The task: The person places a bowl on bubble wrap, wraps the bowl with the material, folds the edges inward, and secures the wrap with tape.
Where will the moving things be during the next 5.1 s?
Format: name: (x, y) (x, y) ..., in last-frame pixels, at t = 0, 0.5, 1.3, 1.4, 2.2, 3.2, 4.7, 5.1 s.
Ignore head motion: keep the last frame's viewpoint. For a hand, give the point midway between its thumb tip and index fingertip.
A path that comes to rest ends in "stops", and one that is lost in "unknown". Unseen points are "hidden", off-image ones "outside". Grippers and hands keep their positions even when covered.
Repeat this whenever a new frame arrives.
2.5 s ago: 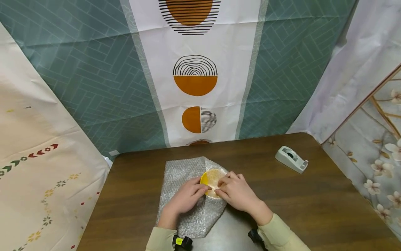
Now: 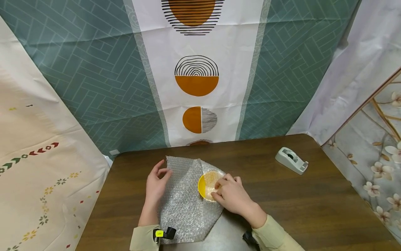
bubble wrap sheet: (188, 199) (189, 200) (190, 199) (190, 198) (191, 198) (193, 199) (203, 199) (204, 200)
left hand: (166, 166) (169, 170) (171, 168) (173, 168) (177, 168) (189, 173) (206, 183) (208, 184)

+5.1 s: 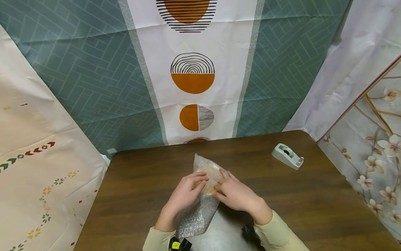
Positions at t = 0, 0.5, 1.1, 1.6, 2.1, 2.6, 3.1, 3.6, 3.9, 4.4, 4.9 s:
bubble wrap sheet: (201, 197) (204, 195) (204, 194) (203, 192) (203, 190) (201, 190) (197, 188) (192, 186) stops
left hand: (205, 181) (208, 183) (210, 190) (209, 190) (206, 184) (200, 181) (191, 173) (168, 179) (168, 185) (165, 192) (161, 194)
right hand: (214, 196) (219, 180) (213, 187) (210, 189) (209, 188) (207, 187) stops

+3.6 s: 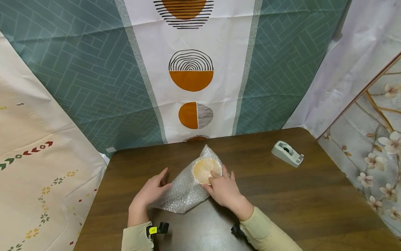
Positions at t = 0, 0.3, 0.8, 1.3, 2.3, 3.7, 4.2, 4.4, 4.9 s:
bubble wrap sheet: (192, 184) (191, 184) (190, 184) (190, 184) (189, 185) (190, 184) (191, 183) (195, 181) (202, 175)
left hand: (168, 177) (168, 184) (165, 191) (160, 192) (157, 201) (155, 196) (158, 191) (168, 187) (188, 172)

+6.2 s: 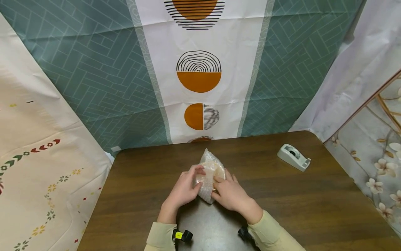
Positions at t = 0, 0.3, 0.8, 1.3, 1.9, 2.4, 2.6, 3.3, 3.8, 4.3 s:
left hand: (202, 177) (203, 181) (203, 184) (204, 185) stops
right hand: (211, 193) (211, 193) (211, 192) (213, 189) (238, 179) (308, 156) (305, 157) (303, 162) (303, 162) (302, 156)

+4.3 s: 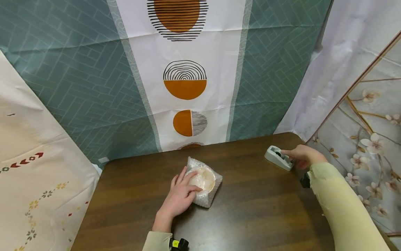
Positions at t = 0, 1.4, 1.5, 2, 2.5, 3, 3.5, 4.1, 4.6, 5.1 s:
right hand: (286, 156) (290, 158) (288, 156) (291, 161) (296, 169) (297, 167) (295, 168) (292, 164) (293, 164) (288, 169)

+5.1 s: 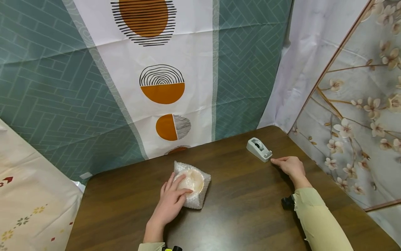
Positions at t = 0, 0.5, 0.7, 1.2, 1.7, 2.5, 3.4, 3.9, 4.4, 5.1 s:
strip of clear tape: (271, 158) (270, 159) (270, 160) (271, 164) (233, 168) (191, 178) stops
left hand: (186, 194) (186, 194) (187, 194) (186, 192) (183, 186) (182, 185) (185, 189) stops
right hand: (272, 162) (272, 162) (272, 162) (272, 164) (234, 168) (191, 179) (189, 182) (191, 181) (193, 179) (196, 175)

